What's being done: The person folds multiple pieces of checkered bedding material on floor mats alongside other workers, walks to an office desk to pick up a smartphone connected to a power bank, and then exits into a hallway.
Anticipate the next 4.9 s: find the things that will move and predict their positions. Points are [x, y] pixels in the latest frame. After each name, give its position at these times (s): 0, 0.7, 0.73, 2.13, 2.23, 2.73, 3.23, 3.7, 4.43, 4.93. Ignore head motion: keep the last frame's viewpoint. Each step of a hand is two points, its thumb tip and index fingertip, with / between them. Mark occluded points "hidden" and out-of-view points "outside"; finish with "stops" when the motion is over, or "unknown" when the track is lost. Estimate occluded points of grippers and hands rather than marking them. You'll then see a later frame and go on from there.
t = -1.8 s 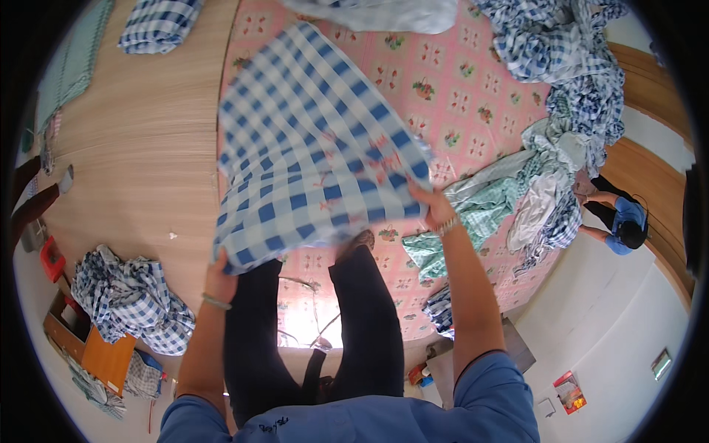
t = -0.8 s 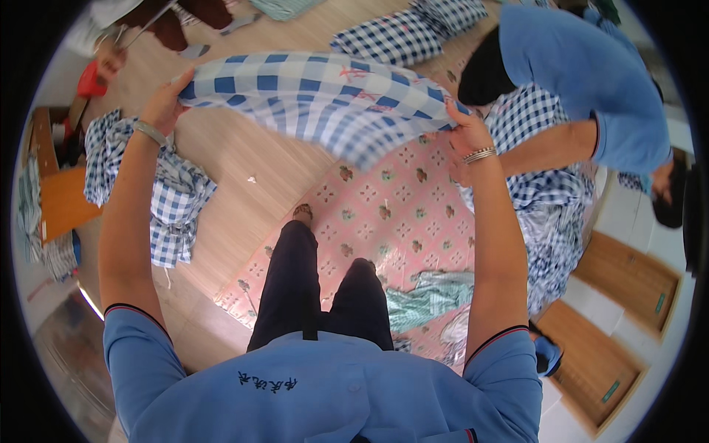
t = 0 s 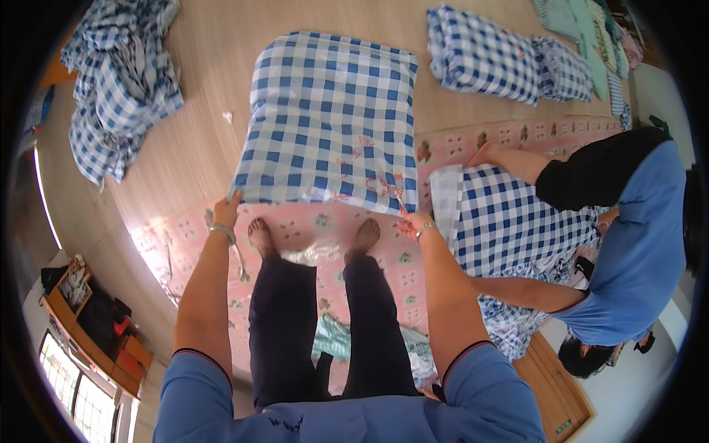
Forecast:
blue and white checkered sheet with red markings: [330, 124] [323, 165] [325, 165] [382, 247] [405, 259] [421, 343] [427, 326] [426, 325] [388, 242] [397, 237]
left hand: [241, 193]/[241, 197] [240, 172]/[228, 166] [245, 174]/[231, 169] [195, 257]/[219, 235] [205, 272]/[231, 236] [162, 340]/[197, 275] [171, 326]/[202, 252] [174, 301]/[212, 228] [246, 179]/[259, 163] unknown
right hand: [405, 214]/[404, 216] [407, 177]/[425, 168] [403, 182]/[422, 172] [515, 279]/[494, 256] [524, 287]/[513, 263] [535, 378]/[527, 337] [521, 358]/[515, 321] [504, 364]/[505, 328] [483, 300]/[479, 272] [504, 305]/[494, 278]

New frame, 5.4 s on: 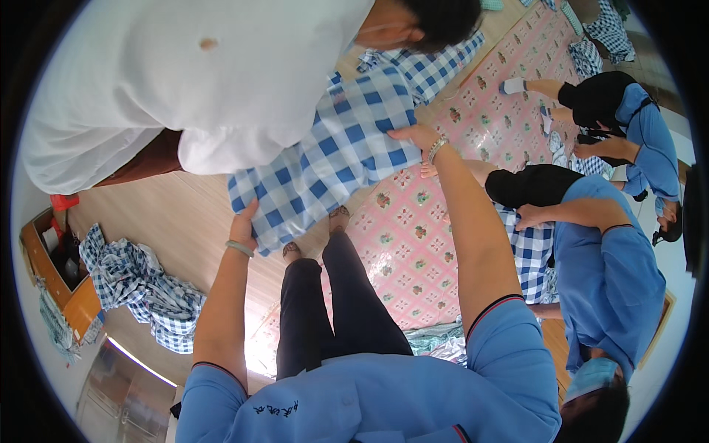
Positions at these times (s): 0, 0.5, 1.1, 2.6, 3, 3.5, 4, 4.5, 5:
left hand: [257, 200]/[264, 198] [277, 297]/[274, 292] [170, 215]/[176, 208] unknown
right hand: [392, 133]/[390, 130] [429, 266]/[432, 257] [390, 394]/[383, 385] outside outside outside outside [525, 441]/[520, 441] [539, 429]/[535, 429]

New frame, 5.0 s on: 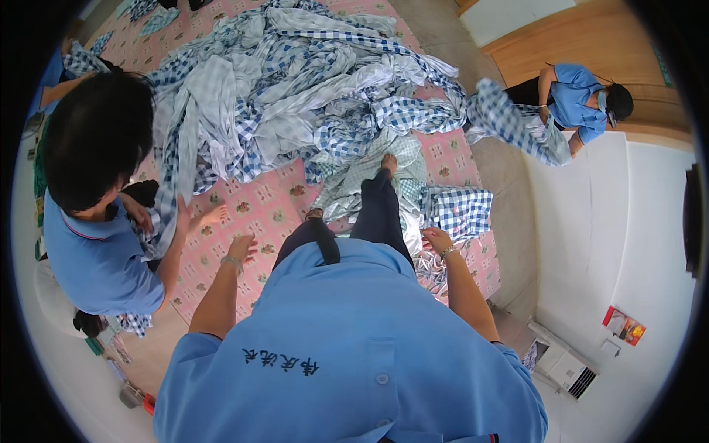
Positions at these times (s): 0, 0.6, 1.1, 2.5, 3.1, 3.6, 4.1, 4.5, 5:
blue checkered sheet with white edging and red markings: hidden hidden [255, 103] [255, 103] [249, 102] [274, 96] [285, 92] [384, 148] [456, 223]
left hand: [251, 235]/[253, 237] [298, 237]/[298, 239] [324, 225]/[319, 227] [248, 149]/[249, 150] [248, 104]/[245, 113] [315, 85]/[329, 91] [296, 144]/[306, 139] [351, 118]/[363, 114] [478, 233]/[490, 239]
right hand: [424, 232]/[423, 233] [460, 184]/[457, 185] [461, 175]/[458, 176] [348, 144]/[349, 149] [384, 181]/[386, 186] [346, 90]/[350, 101] [325, 105]/[326, 109] [508, 273]/[496, 266] [515, 229]/[503, 226]

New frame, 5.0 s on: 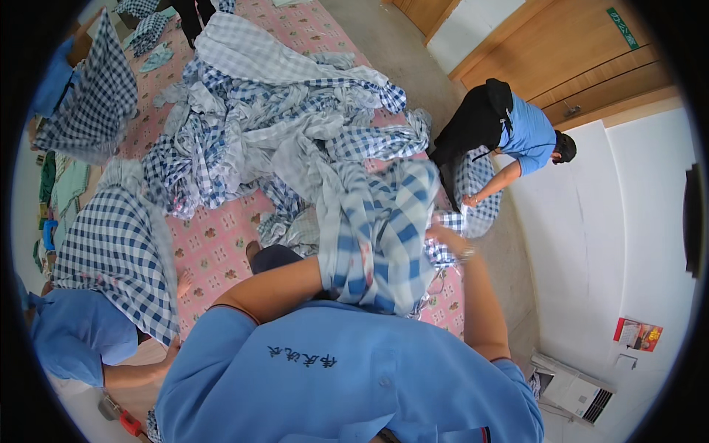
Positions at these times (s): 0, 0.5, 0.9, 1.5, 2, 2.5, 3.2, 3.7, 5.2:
blue checkered sheet with white edging and red markings: [371, 233] [281, 278] [217, 305] [252, 311] [245, 316] [252, 318] [266, 312] [260, 308] [247, 314]
left hand: [380, 237]/[397, 243] [265, 294]/[284, 300] [184, 307]/[196, 304] [220, 341]/[219, 341] [205, 351]/[193, 339] [224, 368]/[227, 366] [213, 359]/[222, 356] [240, 365]/[247, 370] [182, 389]/[180, 383]
right hand: [430, 234]/[422, 234] [330, 223]/[325, 216] [221, 337]/[209, 293] [345, 329]/[336, 316] [350, 272]/[347, 272] [317, 253]/[314, 249] [379, 239]/[371, 226] [374, 234]/[372, 234] [463, 229]/[460, 230]

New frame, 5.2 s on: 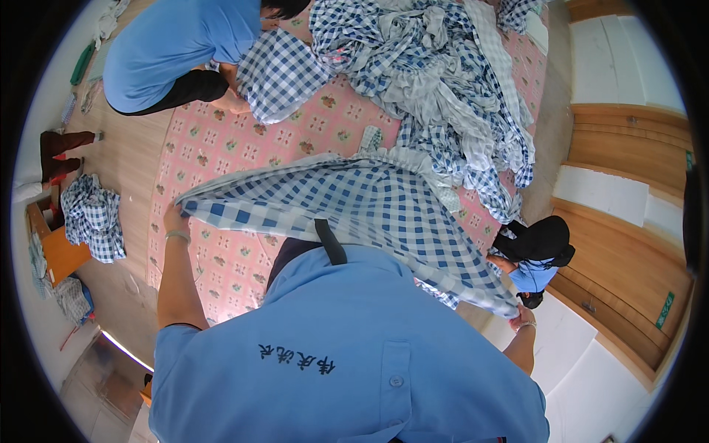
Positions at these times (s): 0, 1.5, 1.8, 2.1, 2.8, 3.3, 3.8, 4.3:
blue checkered sheet with white edging and red markings: [354, 210] [273, 278] [283, 255] [266, 273] [124, 325] [191, 248] [258, 226] [241, 225]
left hand: [178, 202]/[180, 194] [126, 379]/[128, 369] [216, 385]/[216, 386] [205, 371]/[209, 364] [118, 410]/[115, 403] [218, 400]/[218, 396] [257, 383]/[261, 381] [207, 322]/[210, 320]
right hand: [518, 303]/[515, 301] [545, 122]/[539, 122] [502, 183]/[504, 190] [487, 168]/[489, 171] outside [386, 38]/[385, 43] [414, 77]/[416, 81] [321, 71]/[323, 72]

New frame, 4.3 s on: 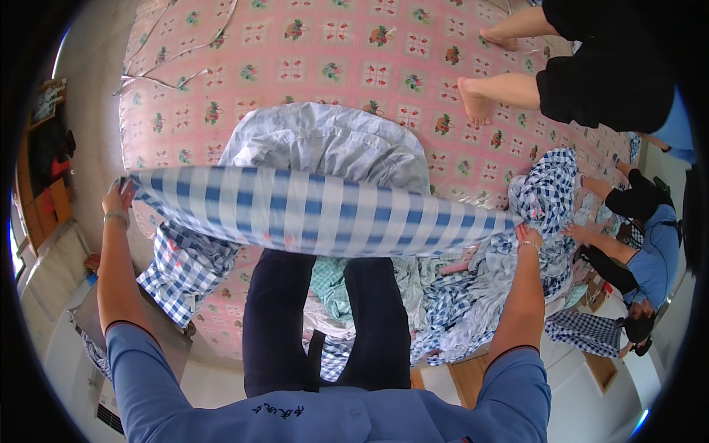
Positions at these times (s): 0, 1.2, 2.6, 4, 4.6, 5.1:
blue checkered sheet with white edging and red markings: [319, 199] [309, 163] [288, 88] [330, 166] [323, 155] [334, 232]
left hand: [120, 180]/[125, 178] [305, 219]/[305, 232] [99, 65]/[124, 49] [232, 184]/[236, 182] [268, 161]/[263, 163] [224, 233]/[231, 232]
right hand: [533, 229]/[529, 226] [343, 133]/[343, 126] [536, 31]/[520, 26] [421, 181]/[421, 183] [378, 170]/[386, 174] [448, 242]/[438, 237]

